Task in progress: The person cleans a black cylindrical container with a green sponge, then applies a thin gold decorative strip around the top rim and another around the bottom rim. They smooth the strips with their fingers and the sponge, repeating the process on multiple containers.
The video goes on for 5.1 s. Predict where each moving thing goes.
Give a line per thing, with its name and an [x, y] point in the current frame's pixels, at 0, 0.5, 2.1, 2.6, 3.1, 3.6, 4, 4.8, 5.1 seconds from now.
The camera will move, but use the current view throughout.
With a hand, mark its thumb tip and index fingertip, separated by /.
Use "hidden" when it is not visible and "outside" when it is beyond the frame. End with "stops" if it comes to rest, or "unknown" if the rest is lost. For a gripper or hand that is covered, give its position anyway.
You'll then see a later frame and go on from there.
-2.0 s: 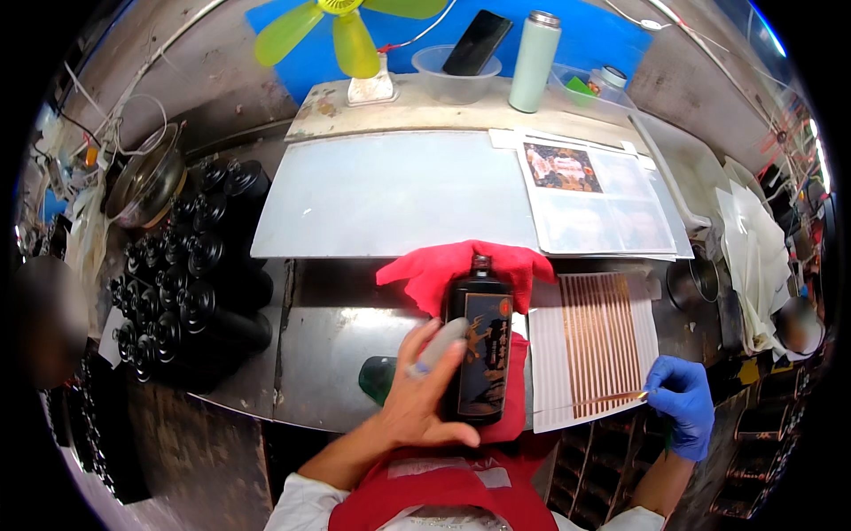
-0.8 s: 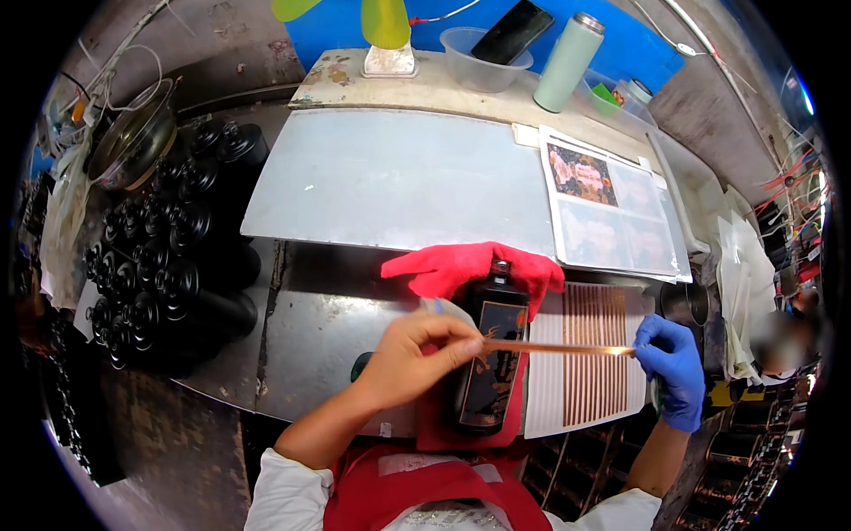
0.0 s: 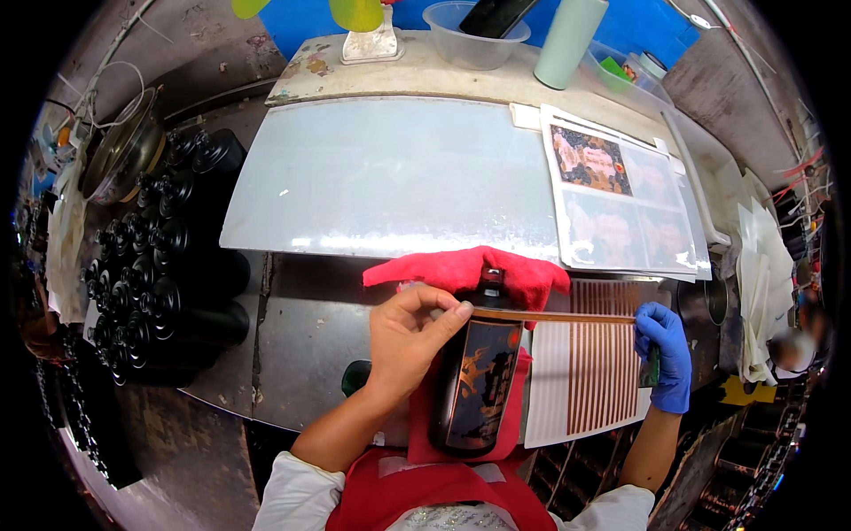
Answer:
black bottle with gold-patterned label: [479, 372] [479, 372] [465, 359] [466, 362] [471, 369] [468, 371] [470, 365] [478, 372] [479, 376]
thin gold strip: [552, 317] [553, 318] [512, 314] [508, 318] [492, 317] [481, 314] [482, 313] [494, 314] [488, 310]
green rectangular scraper: [649, 369] [647, 374] [607, 361] [606, 364] [570, 370] [549, 367] [546, 371] [558, 369] [563, 365]
left hand: [463, 311]/[454, 308] [464, 301]/[444, 297] [474, 435]/[504, 416] [481, 442]/[499, 420] [474, 465]/[474, 412] [457, 447]/[460, 402] [494, 450]/[507, 410] [480, 310]/[443, 241] [503, 316]/[451, 239]
right hand: [639, 318]/[640, 325] [638, 327]/[639, 333] [588, 312]/[587, 320] [587, 315]/[587, 320] [542, 322]/[540, 323] [519, 312]/[520, 315] [518, 313]/[521, 317] [572, 348]/[556, 335] [569, 355]/[576, 318]

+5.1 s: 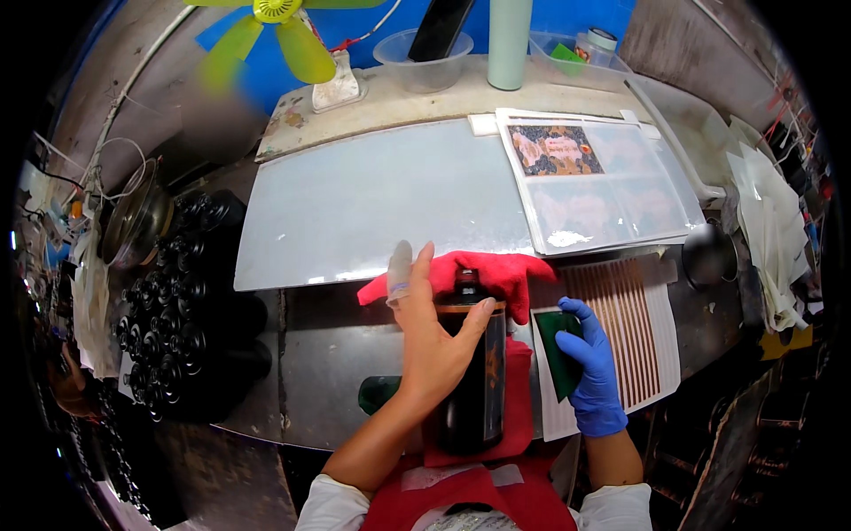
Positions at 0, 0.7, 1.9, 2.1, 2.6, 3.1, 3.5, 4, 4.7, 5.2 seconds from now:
thin gold strip: [468, 308] [468, 304] [465, 302] [462, 303] [474, 300] [467, 294] stops
thin gold strip: hidden hidden hidden hidden hidden hidden [655, 349] [594, 476] [536, 433] [539, 420]
green rectangular scraper: [558, 350] [523, 326] [520, 333] [513, 320] [579, 370] [636, 415] [649, 423] [647, 430] [642, 444] [640, 423]
left hand: [485, 312]/[421, 250] [480, 449]/[432, 363] [469, 454]/[421, 383] [490, 448]/[466, 390] [481, 447]/[431, 374] [468, 422]/[431, 372] [475, 433]/[434, 372] [565, 503]/[593, 455] [444, 452]/[440, 449] [456, 441]/[448, 442]
right hand: [561, 339]/[564, 302] [525, 311]/[528, 288] [522, 316]/[528, 293] [516, 305]/[529, 278] [594, 351]/[589, 331] [660, 381]/[650, 388] [667, 395]/[663, 393] [611, 480]/[623, 479] [636, 401]/[636, 405] [631, 379]/[632, 385]

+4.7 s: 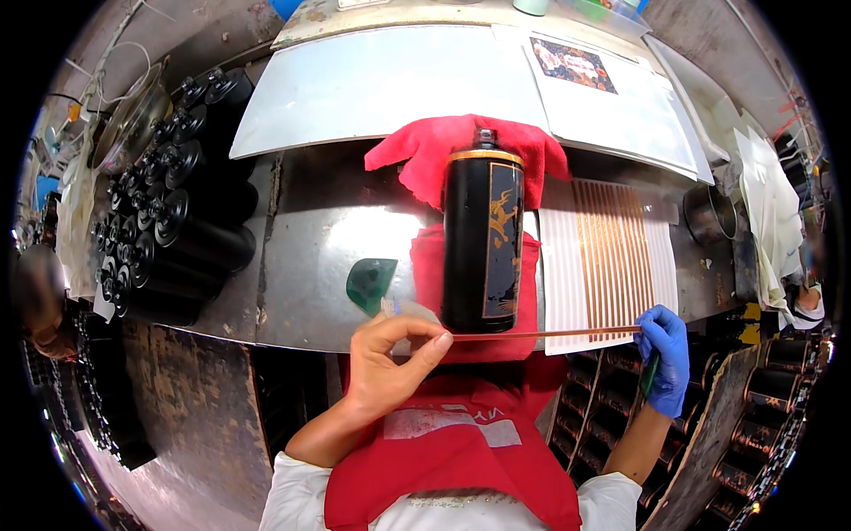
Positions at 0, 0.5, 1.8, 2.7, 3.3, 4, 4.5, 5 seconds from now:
thin gold strip: [545, 333] [546, 324] [507, 329] [476, 335] [480, 333] [475, 331] [494, 326] [489, 328]
green rectangular scraper: [649, 372] [643, 353] [608, 355] [553, 370] [540, 370] [524, 375] [538, 366] [528, 370]
left hand: [445, 341]/[440, 338] [458, 331]/[449, 331] [473, 342]/[426, 262] [468, 340]/[418, 250] [479, 334]/[471, 256] [492, 339]/[491, 255] [480, 320]/[456, 239] [486, 318]/[452, 232]
right hand: [644, 321]/[643, 326] [635, 303]/[636, 310] [595, 312]/[596, 313] [532, 326]/[533, 323] [516, 322]/[517, 322] [504, 323]/[507, 321] [515, 315]/[517, 309] [504, 316]/[507, 312]

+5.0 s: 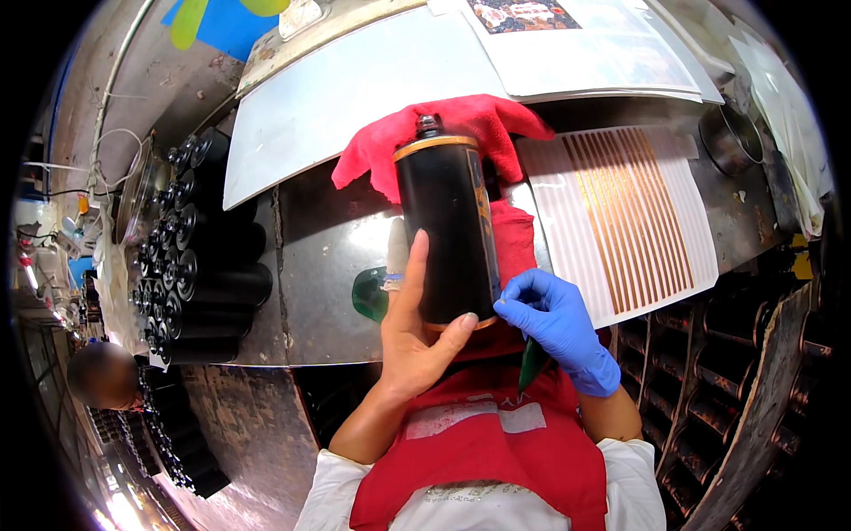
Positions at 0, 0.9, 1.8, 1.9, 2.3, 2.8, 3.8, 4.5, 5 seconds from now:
thin gold strip: [479, 324] [466, 327] [468, 328] [470, 327] [462, 326] stops
green rectangular scraper: [533, 361] [532, 360] [535, 356] [561, 329] [502, 356] [520, 340] [538, 326] [489, 345] [528, 334]
left hand: [471, 315]/[415, 233] [483, 320]/[425, 229] [512, 346]/[455, 238] [501, 339]/[444, 237] [491, 316]/[452, 235] [469, 318]/[441, 240] [449, 314]/[381, 239] [461, 327]/[456, 249] [462, 329]/[391, 253]
right hand: [498, 306]/[502, 301] [498, 305]/[505, 299] [502, 302]/[508, 296] [557, 262]/[543, 273] [496, 355]/[502, 325] [516, 331]/[529, 302] [535, 315]/[546, 287] [482, 339]/[488, 308] [526, 319]/[537, 291]

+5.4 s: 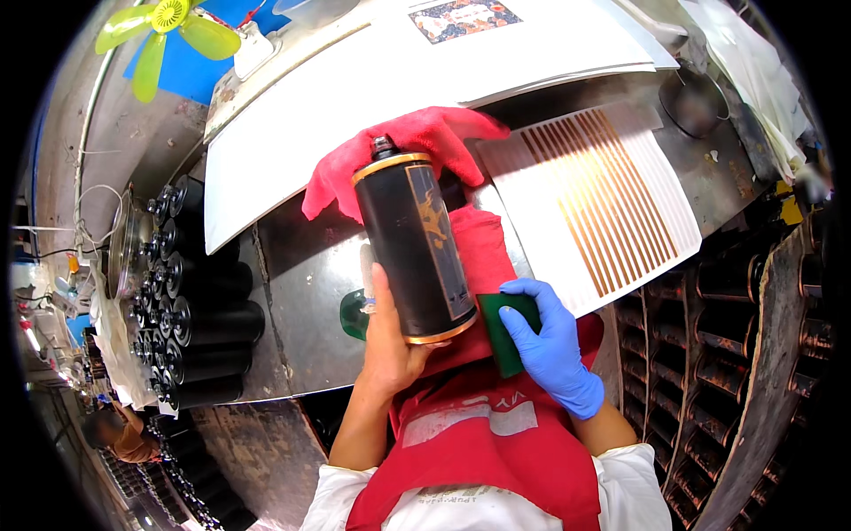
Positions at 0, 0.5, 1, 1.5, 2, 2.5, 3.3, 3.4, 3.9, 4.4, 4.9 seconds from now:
black bottle with gold-patterned label: [414, 243] [416, 243] [421, 241] [604, 376] hidden hidden hidden hidden hidden hidden hidden
black cylindrical bottle: hidden hidden hidden hidden hidden [214, 332] [419, 237] [416, 236] [409, 231] [408, 231] [419, 233]
green rectangular scraper: [508, 329] [538, 298] [430, 149] [678, 399] hidden hidden [545, 40] [542, 39] [543, 10] outside [564, 51]
black and gold label decal: [464, 19] [464, 19] [464, 19] [464, 19] [464, 19] [464, 19] [468, 24] [465, 26] [489, 15] outside [471, 31]
left hand: [451, 339]/[374, 265] [461, 341]/[393, 266] [436, 319]/[395, 266] [465, 342]/[424, 296] [426, 311]/[407, 265] [183, 313]/[170, 318] [393, 154]/[395, 142] [393, 152]/[393, 139] [394, 214]/[371, 172] [479, 339]/[457, 273] [467, 319]/[456, 264]
right hand: [506, 310]/[511, 287] [544, 276]/[543, 257] [382, 140]/[400, 133] [683, 345]/[684, 309] unknown

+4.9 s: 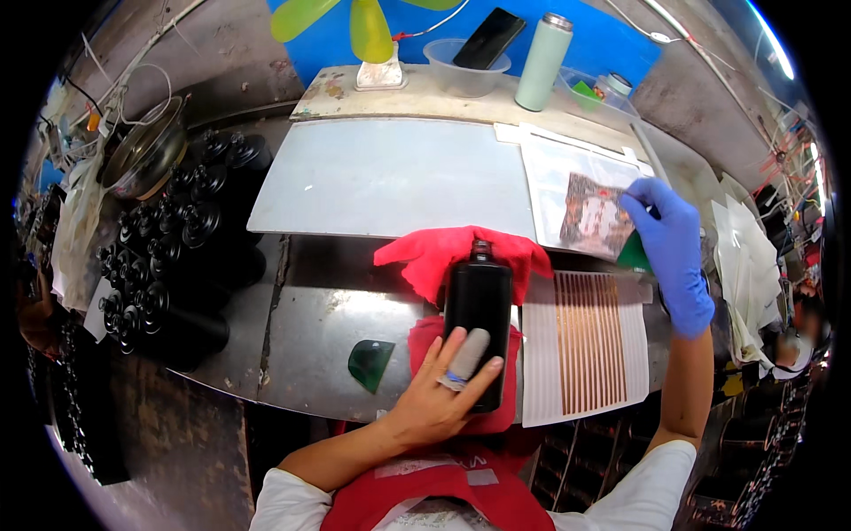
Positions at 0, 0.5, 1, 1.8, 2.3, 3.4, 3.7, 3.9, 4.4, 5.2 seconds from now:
green rectangular scraper: [633, 252] [601, 420] [546, 365] [536, 337] [525, 374] [515, 397] [555, 357] [550, 360] [508, 234] [519, 321]
green rounded scraper: [370, 362] [370, 362] [370, 362] [370, 362] [370, 362] [370, 362] [370, 362] [370, 362] [374, 364] [442, 306]
black and gold label decal: [596, 216] [556, 370] [481, 359] [479, 331] [478, 337] stops
left hand: [477, 401]/[496, 361] [460, 416]/[448, 338] [444, 318]/[446, 308] [446, 286]/[443, 281] [450, 310]/[447, 287] [454, 358]/[439, 295] [434, 371]/[413, 297] [447, 388]/[428, 310] [375, 367]/[356, 342] [449, 287]/[440, 276]
right hand: [626, 202]/[632, 197] [591, 366]/[597, 354] [513, 316]/[512, 308] [509, 289]/[509, 291] [508, 324]/[500, 313] [499, 356]/[493, 334] [562, 346]/[557, 324] [544, 370]/[551, 338] [506, 252]/[499, 229] [522, 305]/[532, 285]

